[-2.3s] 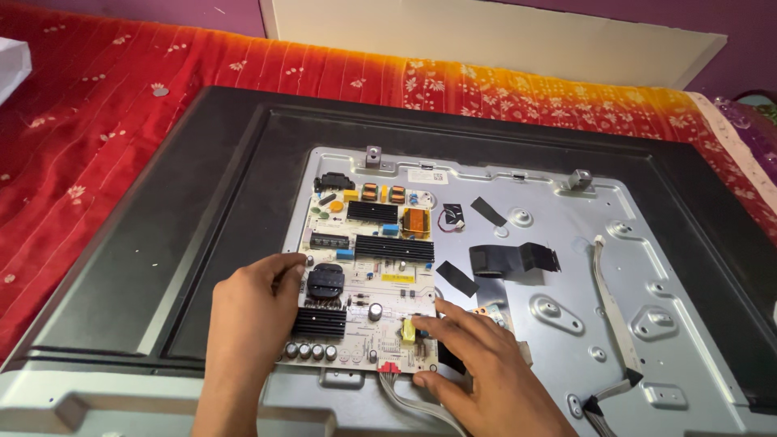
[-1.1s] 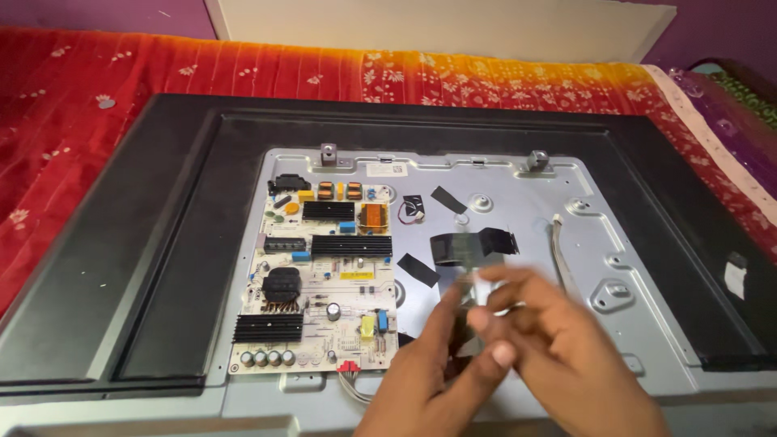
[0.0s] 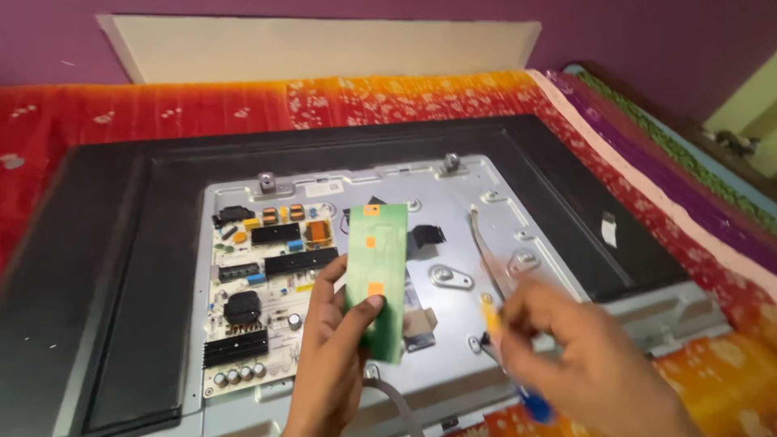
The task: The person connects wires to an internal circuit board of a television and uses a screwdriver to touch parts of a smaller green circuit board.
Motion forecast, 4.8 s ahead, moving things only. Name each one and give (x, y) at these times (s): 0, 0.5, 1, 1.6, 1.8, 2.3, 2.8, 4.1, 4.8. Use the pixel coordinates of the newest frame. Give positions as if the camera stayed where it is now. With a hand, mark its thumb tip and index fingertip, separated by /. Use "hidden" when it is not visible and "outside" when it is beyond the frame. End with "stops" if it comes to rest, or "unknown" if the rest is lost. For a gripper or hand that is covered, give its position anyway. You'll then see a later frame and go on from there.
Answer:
small green circuit board: (376, 282) (350, 276) (396, 281) (398, 296) (408, 294) (416, 298) (410, 300) (406, 285) (408, 289)
yellow and blue screwdriver: (510, 358) (536, 283) (518, 281) (495, 278) (460, 294) (462, 296) (490, 308) (470, 327) (457, 323)
left hand: (372, 298)/(358, 256) (320, 285)/(370, 252) (355, 291)/(383, 239) (363, 307)/(395, 264) (372, 309)/(419, 276) (383, 309)/(424, 277) (385, 309)/(415, 288) (392, 307)/(404, 278) (388, 309)/(403, 281)
right hand: (493, 338)/(497, 329) (513, 274)/(504, 242) (564, 268)/(559, 242) (459, 283)/(470, 265) (412, 297)/(442, 269) (416, 301)/(444, 273) (472, 309)/(464, 290) (471, 329)/(459, 306) (473, 325)/(445, 305)

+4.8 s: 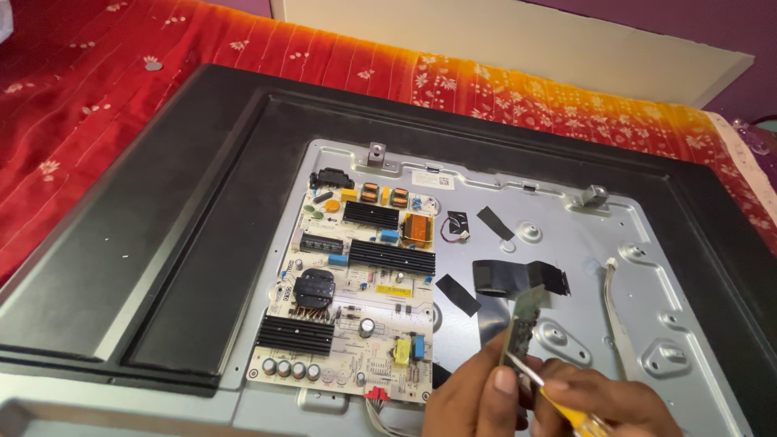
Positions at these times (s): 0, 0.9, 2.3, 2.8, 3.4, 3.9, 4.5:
small green circuit board: (521, 346) (524, 348) (554, 370) (565, 381) (487, 363) (469, 351) (484, 358)
yellow and blue screwdriver: (575, 416) (575, 412) (648, 391) (652, 388) (643, 379) (604, 373) (617, 379)
left hand: (497, 371)/(513, 332) (500, 373)/(517, 334) (528, 392)/(550, 362) (554, 399)/(558, 354) (451, 343)/(505, 332) (423, 316)/(487, 306) (440, 322)/(509, 327)
right hand: (592, 423)/(557, 380) (578, 409)/(552, 377) (588, 368)/(623, 330) (575, 384)/(623, 348) (594, 343)/(596, 318) (533, 375)/(548, 326) (544, 389)/(559, 329)

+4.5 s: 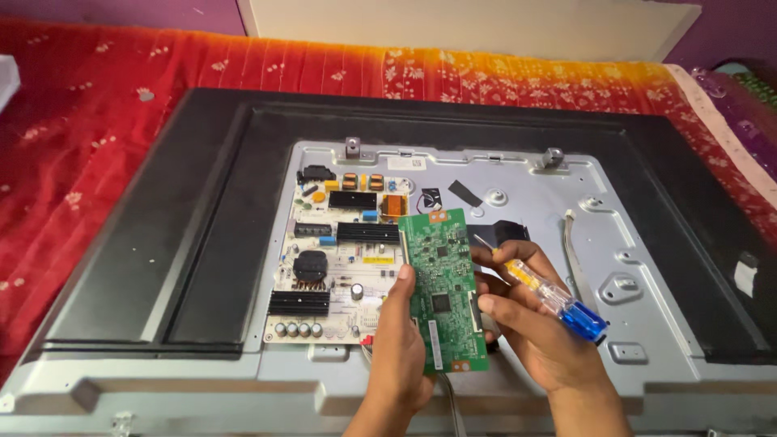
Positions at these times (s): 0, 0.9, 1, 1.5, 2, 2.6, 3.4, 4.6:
small green circuit board: (443, 291) (447, 288) (445, 292) (450, 286) (439, 283) (465, 294) outside outside
yellow and blue screwdriver: (543, 289) (526, 296) (535, 294) (535, 296) (610, 295) (610, 306) outside outside
left hand: (404, 268)/(462, 266) (405, 271)/(440, 269) (408, 272)/(449, 272) (431, 277)/(457, 273) (459, 300)/(450, 271) (492, 320)/(477, 276) outside/(408, 418) outside
right hand: (489, 306)/(499, 260) (486, 308)/(480, 273) (497, 308)/(485, 282) (491, 304)/(495, 281) (630, 267)/(536, 280) (614, 287)/(536, 304) outside outside

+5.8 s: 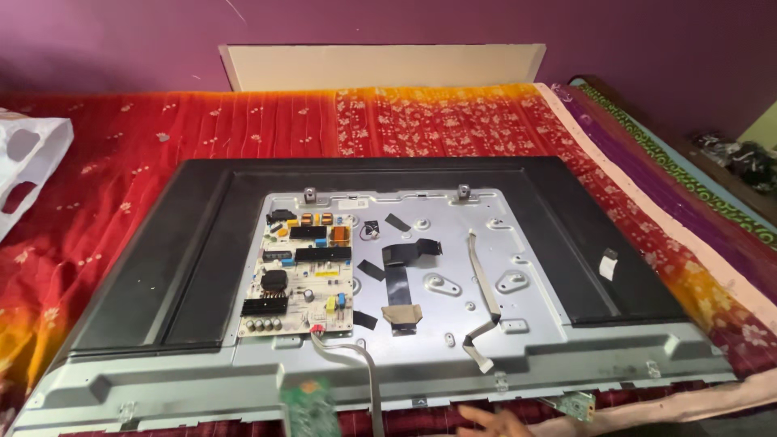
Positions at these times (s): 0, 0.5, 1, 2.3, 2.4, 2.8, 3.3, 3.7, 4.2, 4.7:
right hand: (491, 402)/(490, 401) (430, 289)/(432, 289) (457, 286)/(430, 280) (438, 297)/(433, 303) (437, 296)/(430, 304) (438, 289)/(419, 298) (431, 290)/(413, 297) (449, 283)/(421, 299) (445, 282)/(420, 294) (443, 282)/(422, 301)

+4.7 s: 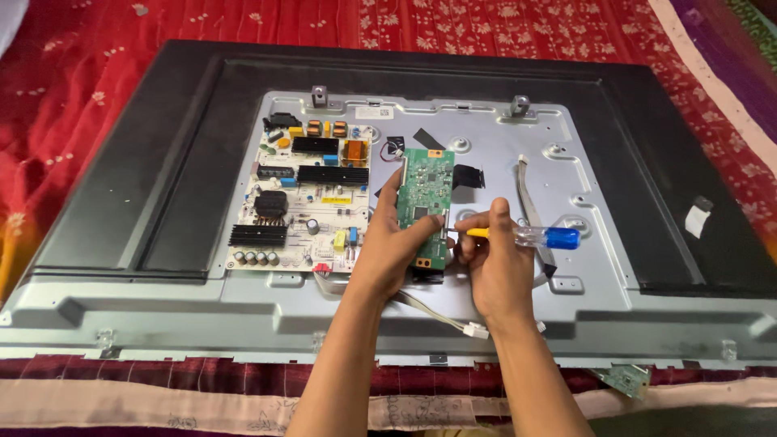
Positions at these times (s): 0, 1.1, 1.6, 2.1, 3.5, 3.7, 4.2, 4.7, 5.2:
small green circuit board: (425, 209) (422, 210) (418, 210) (421, 205) (398, 180) stops
yellow and blue screwdriver: (516, 235) (504, 246) (498, 241) (501, 241) (503, 271) (495, 276) (455, 260) (453, 260) (463, 261)
left hand: (438, 221)/(411, 170) (418, 218)/(402, 165) (416, 219)/(400, 165) (413, 215)/(410, 170) (410, 199)/(410, 186) (408, 197)/(413, 190) (409, 199)/(413, 192) (409, 200)/(414, 194) (408, 198)/(417, 199)
right hand: (503, 204)/(468, 226) (456, 226)/(473, 219) (451, 226)/(468, 218) (454, 222)/(471, 218) (489, 226)/(479, 205) (465, 232)/(468, 223) (431, 237)/(445, 224) stops

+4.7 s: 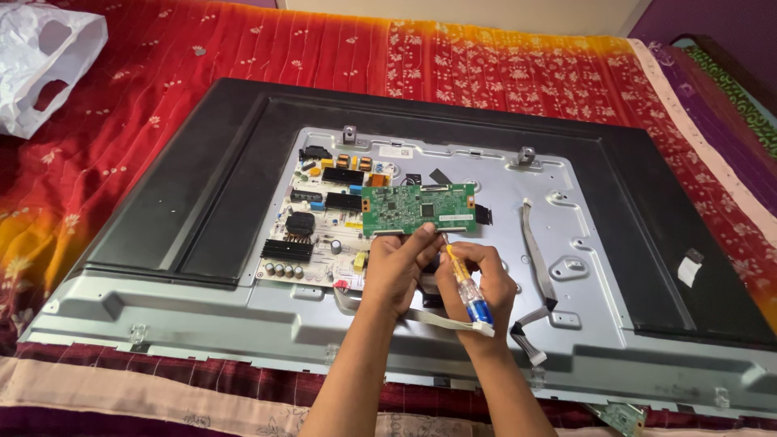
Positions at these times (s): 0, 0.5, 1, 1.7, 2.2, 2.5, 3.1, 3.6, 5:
small green circuit board: (419, 210) (419, 209) (419, 209) (420, 210) (420, 211) (421, 211) (423, 211) (431, 214) (435, 217)
yellow and blue screwdriver: (465, 282) (474, 283) (475, 283) (476, 282) (478, 285) (482, 287) (515, 277) (497, 273) (518, 272)
left hand: (428, 227)/(433, 223) (427, 226)/(435, 228) (427, 226)/(435, 228) (428, 227)/(435, 227) (428, 227)/(434, 224) (428, 226)/(435, 223) (430, 227)/(435, 222) (437, 234)/(443, 226) (448, 244)/(446, 229)
right hand: (446, 258)/(460, 250) (450, 257)/(464, 252) (450, 257)/(464, 252) (452, 258)/(465, 251) (456, 260)/(466, 256) (458, 260)/(469, 256) (495, 241)/(503, 244) (469, 241)/(490, 247) (477, 250)/(499, 244)

